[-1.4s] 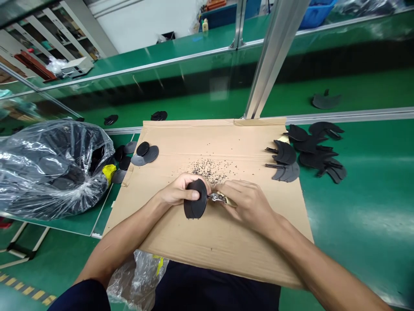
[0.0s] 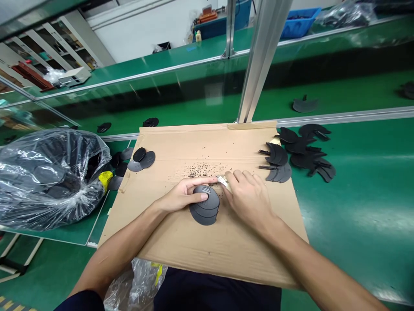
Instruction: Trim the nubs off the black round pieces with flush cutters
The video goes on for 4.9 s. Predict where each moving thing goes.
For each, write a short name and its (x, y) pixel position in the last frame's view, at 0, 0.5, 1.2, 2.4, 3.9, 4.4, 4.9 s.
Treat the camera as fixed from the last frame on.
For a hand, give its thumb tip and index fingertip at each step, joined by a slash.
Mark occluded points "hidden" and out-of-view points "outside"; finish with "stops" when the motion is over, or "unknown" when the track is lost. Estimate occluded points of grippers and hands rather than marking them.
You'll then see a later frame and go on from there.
stack of black round pieces: (204, 205) (197, 176) (201, 180) (196, 178) (220, 181) (227, 174) (218, 175)
left hand: (209, 195)/(216, 178) (196, 169)/(197, 167) (203, 176)/(202, 176) (197, 172)/(199, 174) (206, 175)/(209, 179) (215, 180)/(219, 175) (211, 176)/(215, 176)
right hand: (228, 180)/(227, 178) (221, 182)/(222, 180) (218, 185)/(217, 182) (229, 183)/(223, 185) (220, 190)/(214, 187) unknown

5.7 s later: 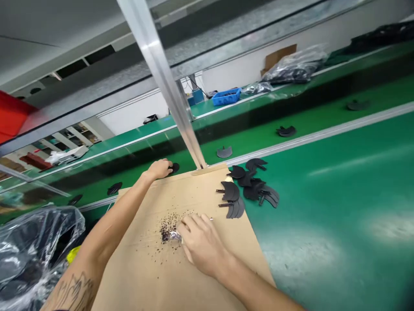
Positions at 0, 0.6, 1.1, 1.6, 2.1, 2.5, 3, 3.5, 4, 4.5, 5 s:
flush cutters: (175, 235) (174, 253) (176, 243) (177, 233) (182, 219) (184, 222) (178, 226) (175, 232) (174, 232) (173, 233) (174, 245)
stack of black round pieces: (173, 168) (164, 168) stops
stack of black curved pieces: (224, 153) (224, 154) (216, 157) (161, 239) (167, 226) (169, 228) (164, 235) (161, 236) (161, 241) (161, 245) (157, 238)
black oval disc: (109, 213) (109, 213) (109, 213) (109, 213) (106, 207) (153, 220) (152, 226) (159, 231) (160, 236) (162, 238) hidden
left hand: (174, 171)/(174, 171) (220, 158)/(222, 154) (202, 156)/(210, 159) (145, 232)/(151, 229) (105, 209)/(108, 202) (148, 221)/(149, 215) (147, 223)/(147, 217) (155, 229)/(151, 231) (158, 237)/(162, 222) (153, 230)/(166, 228) (155, 244)/(159, 232)
right hand: (183, 237)/(178, 231) (182, 258)/(180, 246) (182, 243)/(178, 242) (161, 237)/(167, 233) (167, 222)/(172, 219) (168, 224)/(171, 219) (163, 230)/(172, 231) (159, 235)/(169, 236) (159, 233)/(172, 237) (158, 234)/(172, 239) (169, 239)/(161, 240)

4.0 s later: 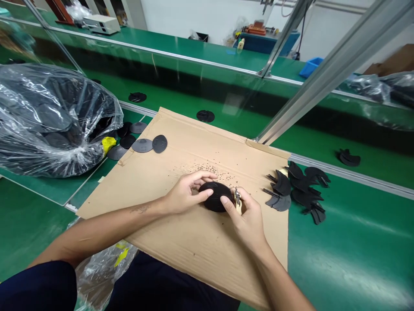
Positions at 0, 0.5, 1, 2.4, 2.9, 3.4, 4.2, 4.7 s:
flush cutters: (238, 201) (238, 201) (234, 211) (233, 213) (231, 215) (234, 212) (234, 221) (247, 199)
stack of black curved pieces: (216, 197) (217, 201) (216, 194) (212, 202) (212, 206) (212, 203) (205, 223) (222, 191)
left hand: (214, 191)/(217, 178) (213, 184)/(218, 186) (216, 199)/(220, 190) (216, 210)/(226, 198) (214, 206)/(224, 202) (215, 208)/(223, 196) (213, 218)/(215, 218) (211, 188)/(210, 184)
right hand: (223, 192)/(228, 201) (223, 193)/(230, 204) (225, 201)/(221, 199) (224, 204)/(217, 203) (223, 204)/(216, 205) (222, 203)/(219, 202) (212, 217)/(215, 216) (232, 188)/(231, 189)

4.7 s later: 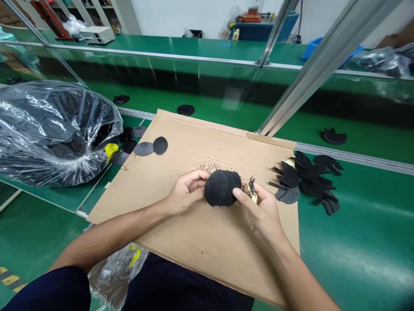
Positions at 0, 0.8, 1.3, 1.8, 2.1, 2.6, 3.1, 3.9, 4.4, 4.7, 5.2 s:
flush cutters: (251, 194) (262, 192) (245, 196) (260, 192) (249, 195) (258, 194) stops
stack of black curved pieces: (224, 187) (235, 192) (218, 202) (232, 193) (225, 195) (234, 192) stops
black oval disc: (216, 187) (221, 198) (211, 203) (217, 198) (215, 197) (220, 197) (222, 195) (221, 195) (220, 197) stops
left hand: (212, 185)/(212, 181) (220, 200)/(227, 204) (221, 204)/(223, 193) (219, 199)/(222, 193) (218, 196)/(217, 190) (219, 195)/(218, 201) (218, 195)/(218, 201) (218, 197)/(217, 199) (218, 198)/(215, 201) (219, 197)/(218, 199) (217, 198)/(218, 199)
right hand: (234, 184)/(234, 185) (243, 182)/(243, 185) (228, 193)/(227, 197) (242, 181)/(243, 185) (230, 192)/(229, 192) (239, 182)/(235, 186) (238, 182)/(240, 188) (238, 183)/(237, 184) (238, 182)/(238, 185) (237, 183)/(237, 183) (240, 183)/(238, 188)

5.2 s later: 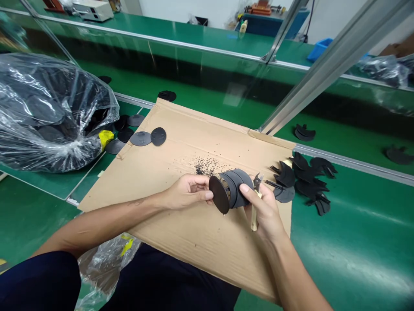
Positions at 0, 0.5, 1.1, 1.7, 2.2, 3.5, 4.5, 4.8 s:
flush cutters: (256, 192) (251, 197) (247, 195) (245, 191) (225, 201) (221, 190) (219, 192) (227, 184)
stack of black curved pieces: (234, 189) (228, 193) (208, 183) (204, 186) (205, 199) (203, 180) (207, 185) (203, 192)
black oval disc: (219, 194) (211, 196) (205, 178) hidden hidden hidden hidden (205, 184)
left hand: (216, 194)/(216, 194) (207, 192)/(206, 197) (210, 172)/(205, 170) (216, 191)/(216, 179) (213, 208)/(215, 195) (208, 173)/(207, 171) (210, 175)/(208, 176) (210, 178)/(214, 174)
right hand: (240, 181)/(237, 185) (236, 188)/(227, 184) (228, 185)/(229, 186) (234, 186)/(230, 171) (224, 196)/(218, 193) (220, 187)/(223, 188) (225, 187)/(222, 193) (234, 185)/(231, 187)

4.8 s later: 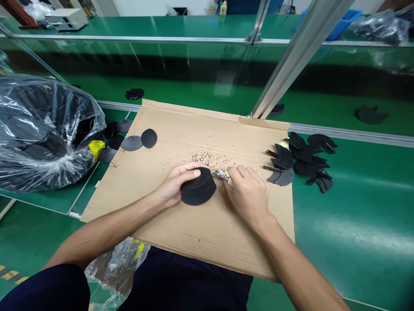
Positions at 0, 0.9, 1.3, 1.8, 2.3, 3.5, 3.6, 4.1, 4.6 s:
flush cutters: (223, 175) (224, 177) (236, 177) (221, 204) (217, 194) (210, 198) (211, 196) (239, 175) (249, 175)
stack of black curved pieces: (198, 187) (206, 202) (205, 182) (208, 186) (204, 151) (199, 102) stops
black oval disc: (199, 178) (203, 192) (201, 177) hidden hidden hidden hidden hidden hidden
stack of black curved pieces: (278, 110) (278, 110) (278, 110) (278, 110) (278, 110) (264, 111) (249, 109) (218, 158) (228, 169)
left hand: (203, 172)/(207, 168) (211, 186)/(217, 170) (204, 169)/(201, 169) (197, 170)/(209, 171) (208, 145)/(210, 146) (260, 112)/(260, 110) (255, 108)/(255, 105) (217, 161)/(211, 154) (154, 134)/(152, 126)
right hand: (230, 175)/(228, 178) (225, 175)/(226, 173) (224, 174)/(225, 172) (224, 185)/(219, 191) (226, 185)/(218, 183) (218, 193)/(217, 193) (219, 192)/(217, 192) (232, 175)/(236, 160) (231, 168)/(241, 179)

